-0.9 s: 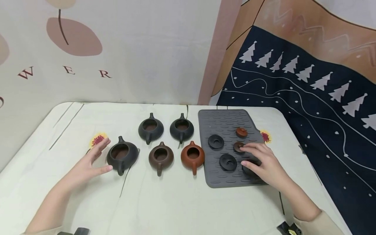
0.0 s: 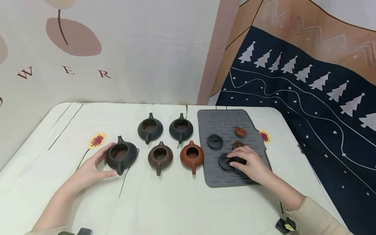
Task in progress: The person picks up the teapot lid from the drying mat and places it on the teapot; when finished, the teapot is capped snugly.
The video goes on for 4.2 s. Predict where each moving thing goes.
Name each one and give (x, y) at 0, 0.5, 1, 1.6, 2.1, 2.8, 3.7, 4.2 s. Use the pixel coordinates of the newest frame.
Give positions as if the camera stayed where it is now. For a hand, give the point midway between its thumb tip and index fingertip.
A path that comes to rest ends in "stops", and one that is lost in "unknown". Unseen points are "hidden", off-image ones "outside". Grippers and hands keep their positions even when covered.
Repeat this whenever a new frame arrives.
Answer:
black teapot lid: (227, 162) (227, 162) (227, 160) (221, 152) (211, 145) (184, 143) (139, 146) (125, 149)
right hand: (224, 161) (223, 162) (223, 160) (217, 153) (208, 146) (179, 143) (134, 144) (120, 147)

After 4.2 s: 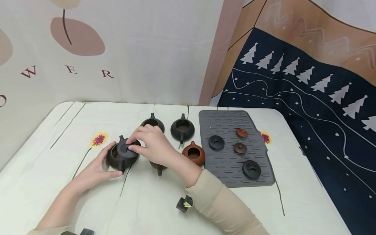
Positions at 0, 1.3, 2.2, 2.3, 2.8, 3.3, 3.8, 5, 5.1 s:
black teapot lid: (127, 148) (119, 150) stops
right hand: (122, 147) (113, 147) (112, 148) (112, 147) (118, 146) (136, 149) (167, 153) (229, 145) (232, 144)

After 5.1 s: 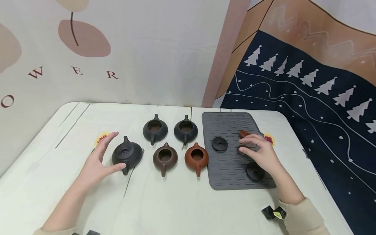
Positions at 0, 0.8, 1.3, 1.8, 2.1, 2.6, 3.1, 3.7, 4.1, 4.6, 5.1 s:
brown teapot lid: (243, 149) (243, 149) (243, 150) (243, 149) (243, 148) (240, 147) (223, 146) (191, 144) (175, 145) (166, 148) (165, 153)
left hand: (115, 149) (145, 159) (154, 161) stops
right hand: (235, 146) (239, 147) (238, 149) (238, 148) (238, 146) (235, 146) (218, 147) (184, 145) (168, 146) (158, 147) (156, 150)

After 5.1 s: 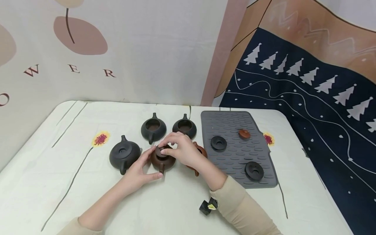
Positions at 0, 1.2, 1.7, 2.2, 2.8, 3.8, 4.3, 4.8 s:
left hand: (154, 160) (154, 160) (154, 161) (154, 160) (156, 158) (190, 160) stops
right hand: (154, 150) (159, 149) (181, 144) (210, 138) (238, 124) (244, 130) stops

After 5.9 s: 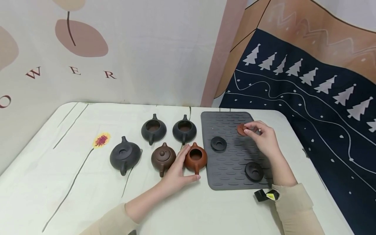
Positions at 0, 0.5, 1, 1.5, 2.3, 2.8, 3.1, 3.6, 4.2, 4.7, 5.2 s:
red clay teapot lid: (243, 130) (232, 133) (216, 141) (202, 149) (196, 153) stops
right hand: (240, 128) (228, 132) (212, 140) (198, 149) (190, 153) (191, 153) (194, 151) (213, 141) (243, 151) (251, 165) (251, 172)

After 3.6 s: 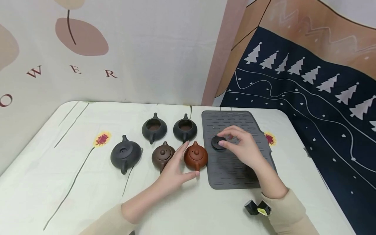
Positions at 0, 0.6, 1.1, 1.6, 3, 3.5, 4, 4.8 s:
black teapot lid: (256, 171) (256, 171) (256, 171) (255, 171) (247, 164) (230, 149) (210, 134) (172, 121)
left hand: (188, 156) (174, 139) (152, 124) (148, 123) (145, 128) stops
right hand: (214, 140) (244, 151) (252, 164) (252, 171) (244, 164) (227, 149) (207, 134) (168, 118)

